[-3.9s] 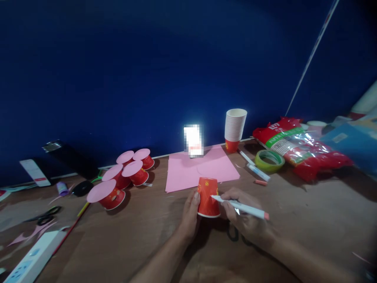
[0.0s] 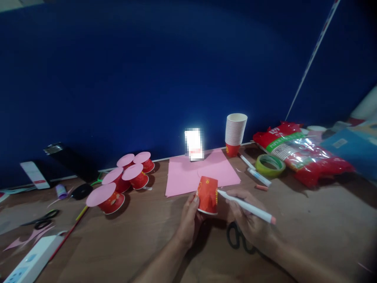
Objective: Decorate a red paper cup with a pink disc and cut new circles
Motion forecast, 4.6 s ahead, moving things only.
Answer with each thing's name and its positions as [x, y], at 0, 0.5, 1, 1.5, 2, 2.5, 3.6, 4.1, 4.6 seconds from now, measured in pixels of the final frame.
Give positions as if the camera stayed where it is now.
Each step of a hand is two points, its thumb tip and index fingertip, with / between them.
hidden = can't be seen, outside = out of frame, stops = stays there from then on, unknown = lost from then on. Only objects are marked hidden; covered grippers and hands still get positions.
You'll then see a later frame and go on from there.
left hand: [199, 196]/[206, 190] [204, 200]/[203, 189] [210, 204]/[206, 192] [211, 203]/[207, 192] [211, 204]/[207, 192] [211, 203]/[207, 192] [211, 203]/[208, 193] [204, 199]/[204, 191] [202, 198]/[205, 191]

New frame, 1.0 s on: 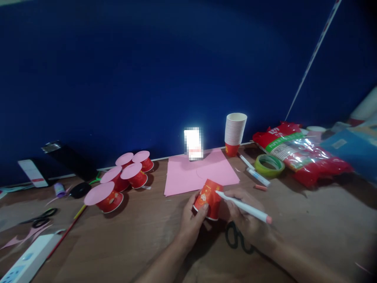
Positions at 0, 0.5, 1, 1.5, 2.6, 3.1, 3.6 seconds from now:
left hand: [208, 203]/[205, 191] [209, 203]/[205, 191] [209, 203]/[206, 191] [209, 203]/[205, 191] [209, 202]/[206, 192] [202, 198]/[203, 190] [200, 197]/[204, 190]

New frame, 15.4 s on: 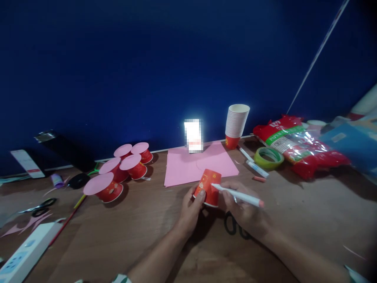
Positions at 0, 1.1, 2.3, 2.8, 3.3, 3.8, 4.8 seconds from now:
red paper cup: [209, 187] [210, 190] [203, 182] [199, 179] [199, 177] [201, 175] [201, 174]
white marker with pink end: [237, 194] [236, 194] [235, 190] [226, 197] [226, 194] [226, 189] [227, 187]
left hand: [203, 190]/[205, 184] [207, 192]/[207, 185] [193, 183]/[203, 181] [190, 183]/[198, 177] [192, 183]/[199, 175] [193, 183]/[193, 172] [196, 185]/[197, 177]
right hand: [225, 191]/[221, 189] [225, 190]/[221, 189] [228, 186]/[221, 182] [219, 195]/[214, 183] [219, 193]/[214, 180] [220, 188]/[215, 175] [222, 185]/[217, 175]

